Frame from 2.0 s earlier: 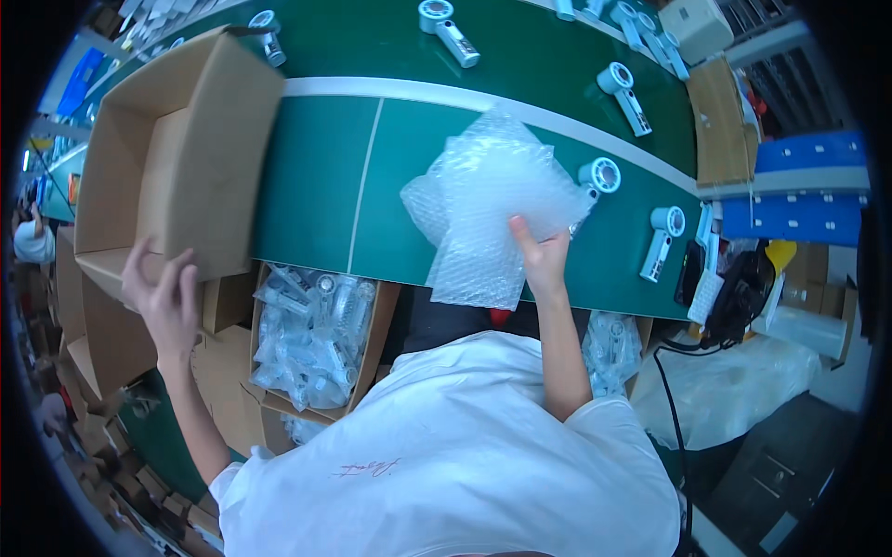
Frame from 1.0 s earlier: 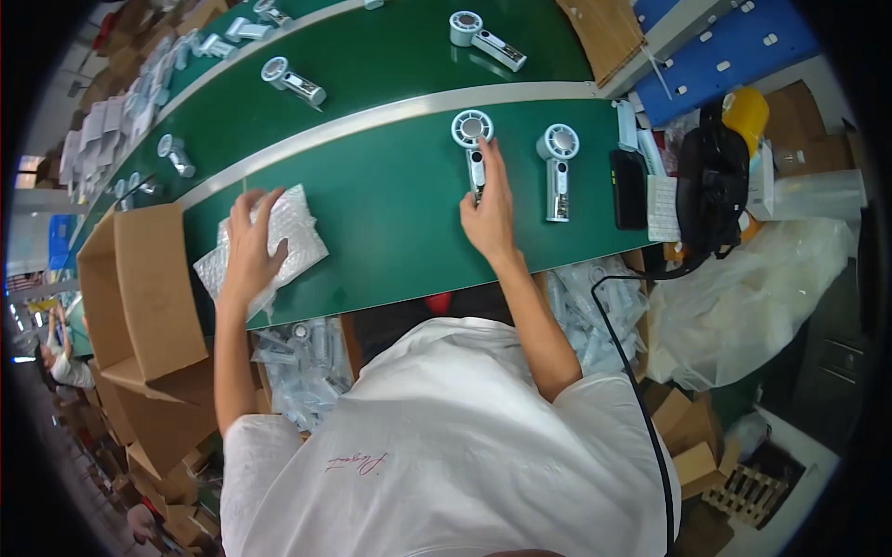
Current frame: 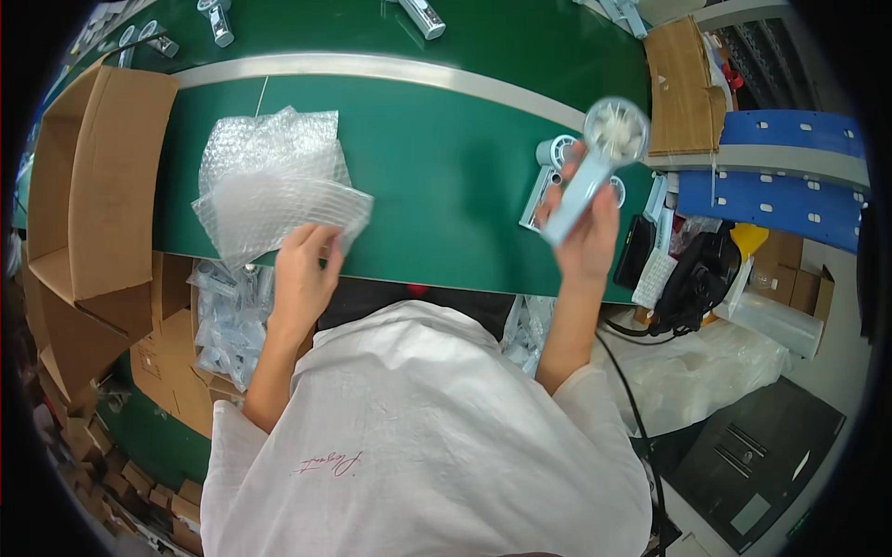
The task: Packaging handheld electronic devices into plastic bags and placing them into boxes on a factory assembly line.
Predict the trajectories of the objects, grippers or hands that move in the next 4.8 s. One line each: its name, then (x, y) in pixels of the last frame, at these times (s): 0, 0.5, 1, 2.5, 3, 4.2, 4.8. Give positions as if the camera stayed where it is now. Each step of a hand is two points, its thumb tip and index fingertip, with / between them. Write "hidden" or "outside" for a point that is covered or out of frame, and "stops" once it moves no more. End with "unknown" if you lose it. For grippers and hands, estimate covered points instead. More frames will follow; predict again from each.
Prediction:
light blue handheld fan: (596, 164) (425, 237) (409, 235) (481, 180) (511, 175) stops
light blue handheld fan: (421, 14) (421, 14) (421, 14) (421, 14) (514, 17) (485, 240) (392, 236)
bubble wrap bag: (293, 212) (335, 220) (324, 229) (494, 190) (506, 188) stops
bubble wrap bag: hidden hidden hidden (316, 193) (334, 207) (334, 203) (319, 201)
left hand: (341, 248)/(339, 244) (376, 232)/(375, 233) (368, 222)/(366, 219) (371, 220)/(358, 196) (383, 246)/(376, 229) (373, 230)/(368, 232) (339, 210)/(342, 223)
right hand: (610, 187)/(578, 148) (437, 275)/(444, 231) (444, 274)/(439, 235) (468, 219)/(475, 177) (516, 44)/(535, 19) (489, 268)/(456, 238) (419, 260)/(421, 231)

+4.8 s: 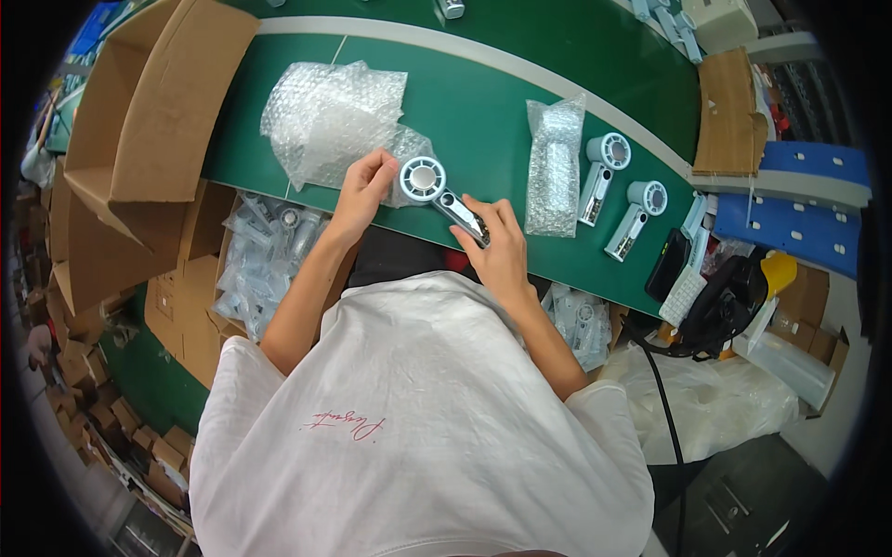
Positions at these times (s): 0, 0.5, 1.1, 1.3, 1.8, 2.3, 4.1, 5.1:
light blue handheld fan: (442, 196) (501, 180) (581, 197) (557, 179) (519, 152) (537, 153) stops
light blue handheld fan: (450, 6) (450, 6) (450, 6) (450, 6) outside (523, 51) (449, 203) (469, 206)
bubble wrap bag: (376, 153) (489, 96) (570, 201) (539, 185) (528, 163) (542, 179) stops
bubble wrap bag: hidden hidden hidden hidden hidden hidden (363, 183) (370, 155)
left hand: (394, 166)/(395, 178) (484, 212)/(480, 212) (575, 176)/(560, 184) (568, 244)/(554, 246) (523, 4)/outside (498, 115)/(495, 66) (403, 183)/(403, 190) (471, 186)/(466, 190)
right hand: (462, 228)/(469, 200) (540, 201)/(519, 183) (607, 217)/(587, 175) (599, 192)/(527, 171) (483, 199)/(492, 165) (513, 210)/(546, 161) (468, 236)/(480, 202) (506, 240)/(500, 203)

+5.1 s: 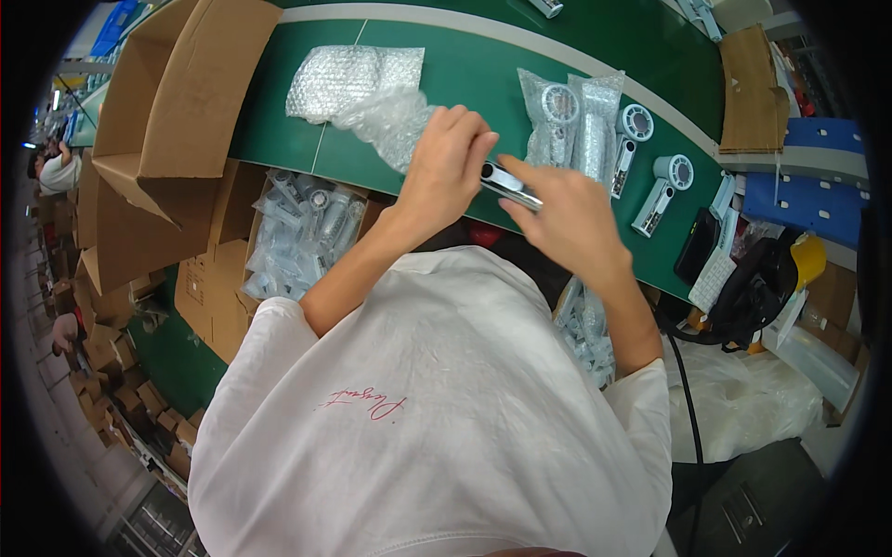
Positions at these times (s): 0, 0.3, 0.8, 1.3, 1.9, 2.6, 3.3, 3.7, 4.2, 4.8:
light blue handheld fan: (491, 175) (526, 194) (579, 160) (539, 164) (524, 157) (549, 119) (506, 90) stops
light blue handheld fan: (546, 6) (546, 6) (546, 6) (546, 6) (546, 6) (546, 6) (546, 6) (633, 19) (670, 52) (459, 130)
bubble wrap bag: (393, 128) (453, 119) (577, 85) (535, 99) (491, 103) (547, 139) (503, 107) stops
bubble wrap bag: hidden hidden hidden hidden hidden hidden (349, 86) (354, 91) (350, 93) (382, 156)
left hand: (492, 156)/(487, 160) (531, 151)/(526, 153) (529, 153)/(525, 134) (486, 148)/(484, 138) (496, 141)/(492, 136) (518, 110)/(507, 107) (403, 98)/(399, 91) (388, 126)/(386, 121) (378, 136)/(374, 129) (433, 153)/(431, 156)
right hand: (529, 213)/(523, 174) (545, 223)/(544, 180) (575, 205)/(573, 178) (545, 197)/(529, 182) (537, 174)/(543, 160) (585, 84)/(536, 90) (506, 122)/(503, 98) (638, 48)/(650, 41) (649, 88)/(636, 58) (485, 187)/(502, 146)

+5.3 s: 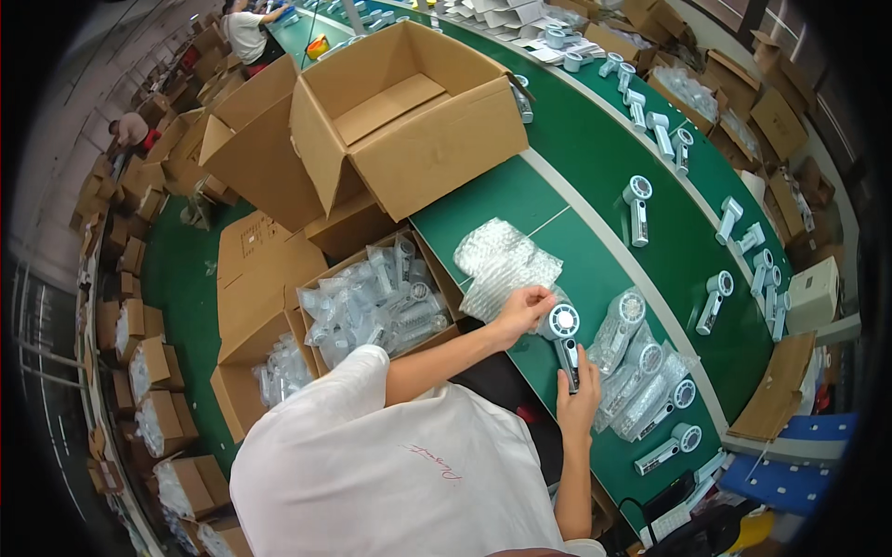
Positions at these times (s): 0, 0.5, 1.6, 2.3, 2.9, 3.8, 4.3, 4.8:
light blue handheld fan: (566, 341) (619, 332) (631, 307) (608, 301) stops
light blue handheld fan: (715, 301) (715, 301) (715, 301) (738, 344) (687, 387) (540, 315) (550, 316) (600, 314)
bubble wrap bag: (513, 299) (611, 269) (614, 307) (600, 308) stops
bubble wrap bag: hidden hidden (522, 243) (507, 262) (504, 280) (492, 268) (535, 262) (587, 313)
left hand: (556, 301)/(556, 304) (596, 335)/(596, 332) (540, 284)/(542, 271) (502, 300)/(504, 296) (506, 321)/(503, 317) (509, 278)/(510, 282) (534, 306)/(535, 306) (597, 256)/(601, 255)
right hand: (565, 376)/(581, 350) (611, 363)/(617, 343) (580, 323)/(609, 305) (727, 349)/(737, 352) (656, 400)/(654, 368) (529, 350)/(545, 324) (536, 340)/(552, 316) (656, 356)/(643, 330)

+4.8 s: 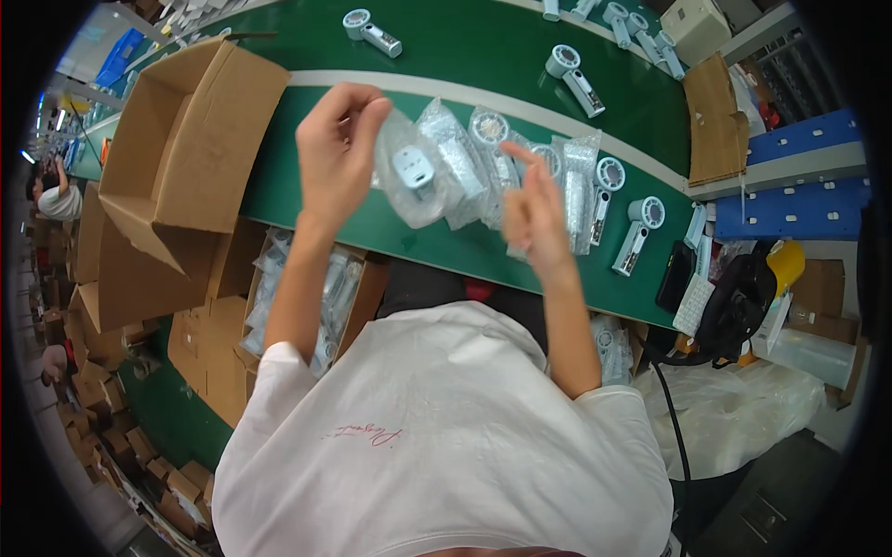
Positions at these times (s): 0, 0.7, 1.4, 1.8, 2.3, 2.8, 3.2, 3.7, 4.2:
light blue handheld fan: (413, 167) (468, 159) (469, 167) (469, 167) (469, 167) (469, 167) (469, 167) (471, 167) (487, 182)
light blue handheld fan: (574, 79) (600, 72) (527, 173) (405, 188) (370, 187) (389, 172) (384, 202) (340, 154) (388, 187)
bubble wrap bag: (411, 174) (468, 162) (473, 176) (473, 176) (473, 176) (473, 176) (473, 176) (475, 176) (486, 186)
bubble wrap bag: hidden (364, 149) (354, 146) (347, 160) (328, 161) (377, 158) (381, 215) (342, 154) (386, 184)
left hand: (385, 114)/(386, 111) (515, 206)/(518, 205) (380, 161)/(373, 158) (368, 181)/(366, 182) (342, 167)/(346, 168) (395, 210)/(398, 209) (350, 180)/(352, 183) (309, 106)/(316, 113) (443, 213)/(462, 201)
right hand: (540, 162)/(510, 145) (600, 93)/(609, 78) (546, 213)/(504, 179) (428, 229)/(427, 186) (411, 219)/(399, 183) (423, 174)/(420, 165) (489, 226)/(505, 200) (502, 214)/(513, 195) (512, 220)/(529, 201)

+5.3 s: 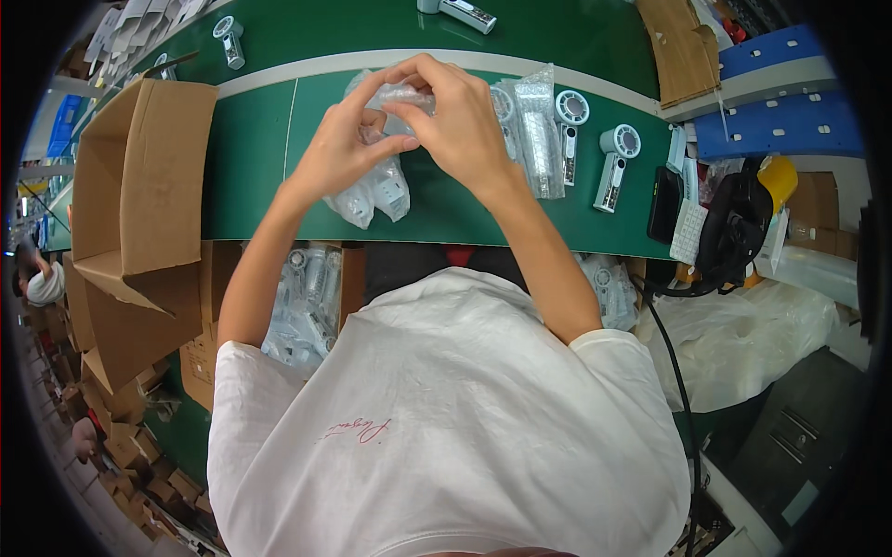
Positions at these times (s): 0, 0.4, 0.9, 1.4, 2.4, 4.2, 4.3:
light blue handheld fan: (538, 132) (538, 132) (535, 113) (367, 240) hidden hidden hidden
light blue handheld fan: (503, 123) (503, 123) (524, 143) (376, 269) hidden hidden hidden
light blue handheld fan: (427, 110) (423, 113) (369, 218) (291, 423) hidden hidden hidden
light blue handheld fan: (387, 174) (404, 166) (363, 271) (301, 424) hidden hidden hidden
light blue handheld fan: (411, 109) (402, 107) (361, 223) (283, 420) hidden hidden hidden
light blue handheld fan: (353, 192) (365, 180) (344, 313) (309, 432) hidden hidden hidden
bubble wrap bag: (538, 132) (538, 132) (535, 113) (367, 240) hidden hidden hidden
bubble wrap bag: (503, 128) (503, 128) (518, 148) (362, 288) hidden hidden hidden
bubble wrap bag: (427, 110) (422, 113) (364, 222) (291, 423) hidden hidden hidden
bubble wrap bag: (387, 174) (402, 165) (326, 304) (299, 427) hidden hidden hidden
bubble wrap bag: (411, 109) (401, 107) (356, 228) (283, 420) hidden hidden hidden
bubble wrap bag: (353, 192) (365, 180) (344, 313) (309, 432) hidden hidden hidden
left hand: (409, 133)/(402, 95) (427, 118)/(412, 115) (341, 237)/(326, 263) (284, 431)/(288, 433) (258, 358)/(249, 356) (336, 203)/(332, 209) (329, 207)/(325, 210)
right hand: (401, 101)/(400, 79) (514, 174)/(534, 131) (563, 159)/(561, 144) (391, 268)/(372, 259) (432, 286)/(417, 268) (744, 375)/(749, 363) (741, 374)/(745, 363)

